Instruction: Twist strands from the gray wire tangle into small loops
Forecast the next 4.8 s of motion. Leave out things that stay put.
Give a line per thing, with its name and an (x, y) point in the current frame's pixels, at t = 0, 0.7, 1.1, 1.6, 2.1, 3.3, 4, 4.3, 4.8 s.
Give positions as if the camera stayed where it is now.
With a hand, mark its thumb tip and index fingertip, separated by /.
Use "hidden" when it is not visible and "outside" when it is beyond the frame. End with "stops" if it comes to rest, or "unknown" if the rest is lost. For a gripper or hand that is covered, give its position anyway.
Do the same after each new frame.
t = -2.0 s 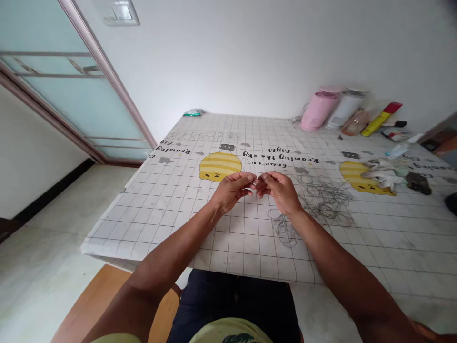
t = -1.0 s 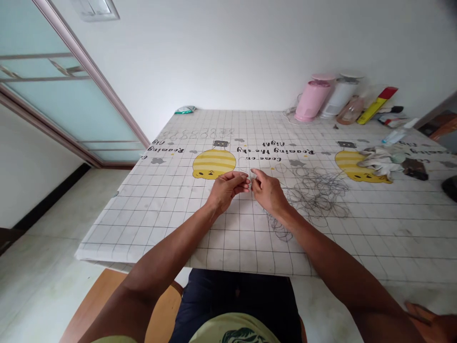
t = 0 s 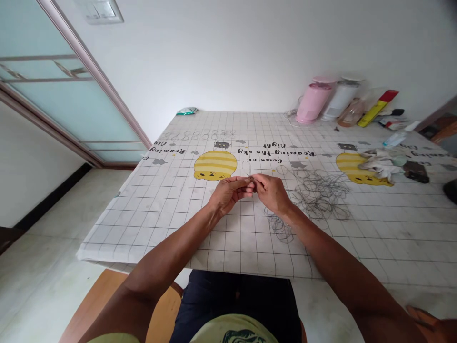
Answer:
gray wire strand: (253, 180) (251, 180) (247, 181) (244, 150) (240, 134) stops
gray wire strand: hidden hidden hidden hidden hidden hidden (287, 157) (299, 150) (259, 171)
left hand: (251, 180)/(252, 182) (248, 178)/(247, 179) (244, 175)/(244, 176) (244, 179)/(243, 178) (248, 185)/(251, 180) (244, 181)/(246, 179) (243, 181)/(245, 179) (240, 176)/(241, 176) (252, 184)/(252, 167)
right hand: (255, 180)/(255, 190) (255, 175)/(248, 172) (250, 178)/(254, 188) (250, 145)/(250, 149) (242, 138)/(246, 140) unknown

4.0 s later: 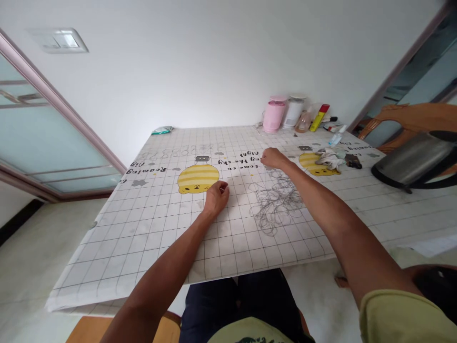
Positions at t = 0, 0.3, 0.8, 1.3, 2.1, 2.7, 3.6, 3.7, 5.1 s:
gray wire strand: (261, 162) (269, 155) (240, 178) (233, 185) (237, 187) (241, 177) (233, 179) (233, 179) (237, 180)
left hand: (227, 188)/(229, 187) (224, 184)/(225, 184) (235, 189)/(233, 175) (232, 185)/(234, 188) (243, 197)/(242, 199) (229, 179)/(237, 186) (229, 181)/(230, 179) (230, 181)/(229, 178) (236, 187)/(234, 179)
right hand: (262, 164)/(263, 162) (270, 155)/(270, 155) (238, 178)/(245, 177) (233, 184)/(238, 188) (235, 177)/(236, 179) (242, 172)/(244, 174) (237, 176)/(239, 181) (237, 177)/(238, 182) (238, 178)/(241, 184)

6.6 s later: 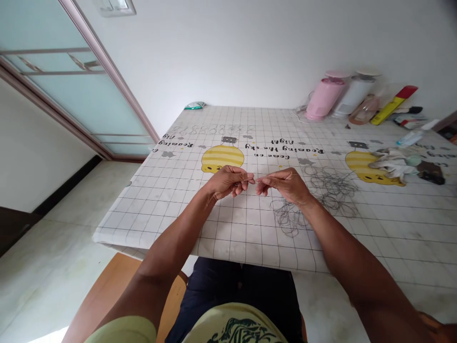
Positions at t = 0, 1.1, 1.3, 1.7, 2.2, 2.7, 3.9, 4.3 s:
gray wire strand: (256, 179) (261, 171) (262, 167) (257, 172) (258, 170) (263, 174) (260, 175) (259, 175)
left hand: (254, 174)/(252, 182) (238, 154)/(252, 165) (251, 165)/(257, 166) (252, 163)/(255, 171) (254, 164)/(256, 168) (261, 172)/(262, 176) (258, 178)/(262, 181) (256, 180)/(258, 185)
right hand: (263, 180)/(257, 182) (269, 168)/(264, 170) (271, 164)/(265, 166) (264, 171)/(258, 174) (263, 165)/(259, 169) (257, 176)/(259, 166) (266, 176)/(255, 171) (263, 175)/(254, 169)

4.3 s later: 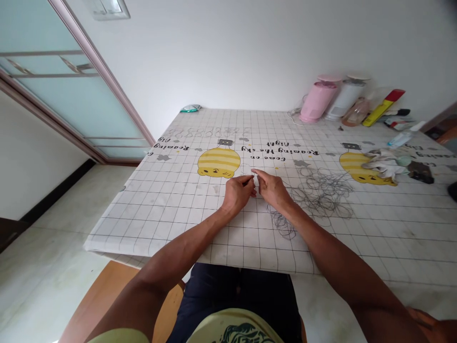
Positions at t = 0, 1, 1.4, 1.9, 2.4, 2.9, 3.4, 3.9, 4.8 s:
gray wire strand: (256, 177) (255, 176) (254, 175) (256, 175) (255, 174) (252, 176) (264, 160) (257, 140) (254, 131)
left hand: (253, 183)/(255, 188) (253, 176)/(256, 177) (251, 175)/(254, 175) (254, 181)/(258, 183) (253, 176)/(255, 180) (249, 175)/(252, 178) (250, 170)/(245, 186) (254, 177)/(254, 185) (250, 176)/(249, 185)
right hand: (260, 178)/(251, 172) (258, 175)/(256, 170) (259, 174)/(255, 172) (260, 175)/(252, 174) (259, 172)/(255, 172) (256, 176)/(258, 183) (267, 157)/(269, 163) (257, 135)/(260, 138) (286, 159)/(288, 157)

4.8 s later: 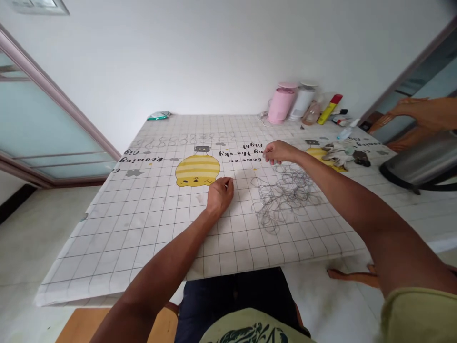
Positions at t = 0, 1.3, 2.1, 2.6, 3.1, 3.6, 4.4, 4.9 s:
gray wire strand: hidden (252, 174) (247, 173) (236, 180) (230, 175) (233, 180) (234, 182) (239, 178)
left hand: (231, 181)/(231, 190) (228, 182)/(229, 183) (227, 181)/(229, 180) (234, 178)/(233, 178) (225, 173)/(223, 176) (238, 185)/(235, 187) (239, 187)/(237, 187) (241, 187)/(240, 188)
right hand: (261, 160)/(263, 159) (255, 178)/(255, 178) (249, 175)/(250, 181) (239, 175)/(238, 183) (236, 168)/(233, 172) (230, 174)/(234, 181) (229, 178)/(236, 180) (235, 167)/(243, 174)

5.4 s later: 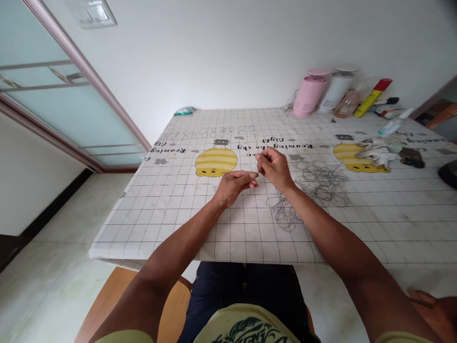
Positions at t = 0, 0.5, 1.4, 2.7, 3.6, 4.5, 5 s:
gray wire strand: (256, 166) (254, 167) (253, 170) (252, 177) (250, 192) (247, 171) (250, 167)
left hand: (256, 174)/(257, 176) (249, 170)/(253, 173) (250, 173)/(253, 171) (250, 179)/(249, 184) (244, 194)/(244, 195) (235, 167)/(238, 172) (242, 165)/(247, 167)
right hand: (256, 154)/(262, 162) (253, 159)/(259, 165) (257, 165)/(259, 168) (255, 174)/(254, 176) (262, 190)/(257, 193) (258, 173)/(254, 173) (256, 170)/(249, 170)

